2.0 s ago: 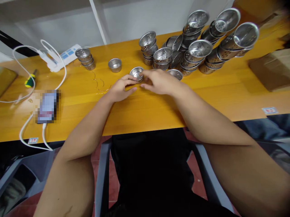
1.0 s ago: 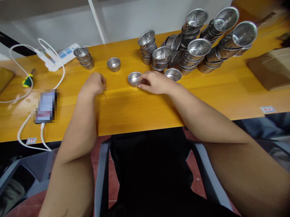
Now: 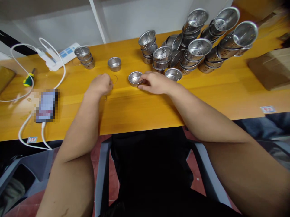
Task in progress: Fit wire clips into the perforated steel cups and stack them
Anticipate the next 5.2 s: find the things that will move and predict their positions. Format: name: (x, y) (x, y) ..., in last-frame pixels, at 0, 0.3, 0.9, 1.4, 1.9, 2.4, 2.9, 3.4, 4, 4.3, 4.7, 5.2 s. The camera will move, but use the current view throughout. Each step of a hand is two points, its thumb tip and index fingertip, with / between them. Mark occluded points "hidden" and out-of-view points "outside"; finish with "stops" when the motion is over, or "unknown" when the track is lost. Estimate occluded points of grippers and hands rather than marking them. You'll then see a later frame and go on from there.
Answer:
thin curved wire clip: (116, 79) (115, 81) (127, 85) (137, 96) (147, 107) (151, 122) (161, 133) (132, 70) (134, 67) (136, 66) (141, 58) (139, 63)
left hand: (110, 89)/(109, 88) (114, 89)/(112, 89) (124, 90)/(128, 88) (133, 103)/(134, 108) (144, 116)/(144, 113) (147, 126)/(154, 122) (154, 129)/(152, 131) (132, 70)/(130, 73) (135, 73)/(132, 75) (137, 76)/(128, 65) (141, 88)/(134, 72) (144, 84)/(133, 66)
right hand: (139, 87)/(138, 85) (139, 88)/(138, 85) (139, 88)/(138, 85) (139, 88)/(139, 84) (139, 88)/(138, 85) (138, 88)/(138, 84) (139, 88)/(138, 84) (139, 77)/(139, 72) (129, 76)/(136, 76) (132, 73)/(137, 71) (139, 60)/(142, 66) (132, 66)/(138, 67)

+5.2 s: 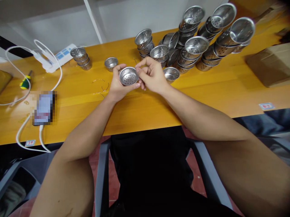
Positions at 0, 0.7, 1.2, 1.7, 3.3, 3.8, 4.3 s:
thin curved wire clip: (135, 63) (137, 65) (135, 62) (134, 70) (132, 76) (132, 79) (131, 82)
left hand: (142, 84)/(130, 66) (133, 82)/(127, 65) (136, 84)/(130, 71) (136, 87)/(130, 72) (137, 77)/(131, 81) unknown
right hand: (128, 67)/(135, 67) (131, 67)/(135, 68) (133, 67)/(136, 66) (133, 74)/(133, 73) (134, 78)/(134, 79) (130, 82)/(136, 80) (127, 86)/(135, 81)

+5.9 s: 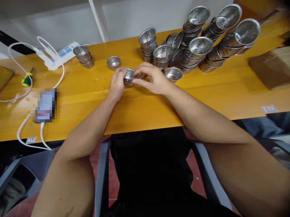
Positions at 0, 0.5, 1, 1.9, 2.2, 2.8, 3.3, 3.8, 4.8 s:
perforated steel cup: (129, 77) (128, 77) (133, 75) (170, 74) (172, 73) (177, 69) stops
perforated steel cup: (114, 63) (114, 63) (114, 63) (114, 63) (113, 62) (134, 78) (136, 78) stops
thin curved wire clip: (110, 84) (110, 84) (110, 84) (110, 84) hidden hidden hidden (119, 80) (127, 83)
right hand: (131, 83)/(131, 78) (130, 86)/(131, 83) (135, 87)/(135, 87) (165, 74)/(170, 74) (153, 61)/(162, 66) (137, 83)/(140, 79) (139, 86)/(141, 84) stops

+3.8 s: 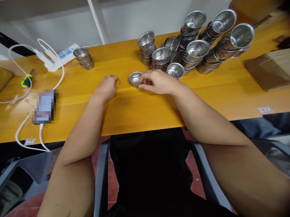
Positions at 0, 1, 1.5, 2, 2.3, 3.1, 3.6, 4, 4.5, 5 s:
thin curved wire clip: (119, 81) (127, 85) (133, 92) hidden hidden (166, 128) (157, 113) (147, 97) (131, 71) (142, 69)
left hand: (114, 84)/(120, 81) (122, 85)/(127, 85) (130, 96)/(133, 90) (140, 112)/(144, 112) (146, 138)/(164, 131) (162, 129)/(159, 131) (158, 107)/(157, 110) (145, 85)/(142, 88) (136, 75)/(133, 82) (142, 78)/(134, 79)
right hand: (139, 87)/(140, 86) (137, 89)/(140, 86) (138, 88)/(140, 86) (139, 87)/(140, 86) (138, 87)/(139, 86) (138, 87)/(140, 86) (138, 87)/(139, 86) (135, 81)/(137, 81) (133, 79)/(129, 75) (138, 66)/(140, 70)

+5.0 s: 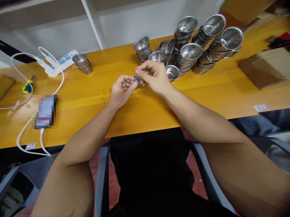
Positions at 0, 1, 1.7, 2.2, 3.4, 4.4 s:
perforated steel cup: (135, 81) (135, 81) (132, 79) (129, 78) (133, 81) (130, 82)
thin curved wire clip: (136, 74) (140, 63) (137, 67) (137, 68) (135, 76) (130, 81)
left hand: (139, 81)/(132, 82) (137, 91)/(123, 72) (140, 85)/(130, 72) (133, 91)/(126, 73) (140, 93)/(132, 73) (137, 91)/(132, 80)
right hand: (133, 70)/(137, 74) (138, 61)/(140, 65) (133, 69)/(135, 71) (133, 72)/(136, 73) (133, 78)/(133, 74) (134, 85)/(137, 82)

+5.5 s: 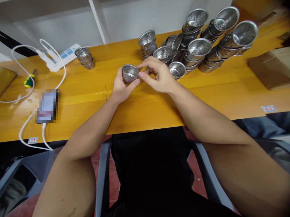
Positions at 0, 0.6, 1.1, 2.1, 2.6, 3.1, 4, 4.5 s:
perforated steel cup: (131, 74) (139, 76) (169, 39) (165, 47) stops
short stack of steel cups: (85, 58) (85, 58) (85, 58) (85, 58) (85, 58) (97, 62) (139, 78) (139, 77)
left hand: (138, 83)/(132, 67) (139, 92)/(135, 67) (141, 85)/(136, 69) (135, 80)/(130, 67) (91, 64)/(77, 54) unknown
right hand: (134, 77)/(135, 71) (133, 90)/(130, 67) (155, 51)/(166, 40) (151, 56)/(152, 43) (144, 64)/(145, 54) (144, 65)/(142, 60) (134, 86)/(134, 72) (138, 84)/(134, 67)

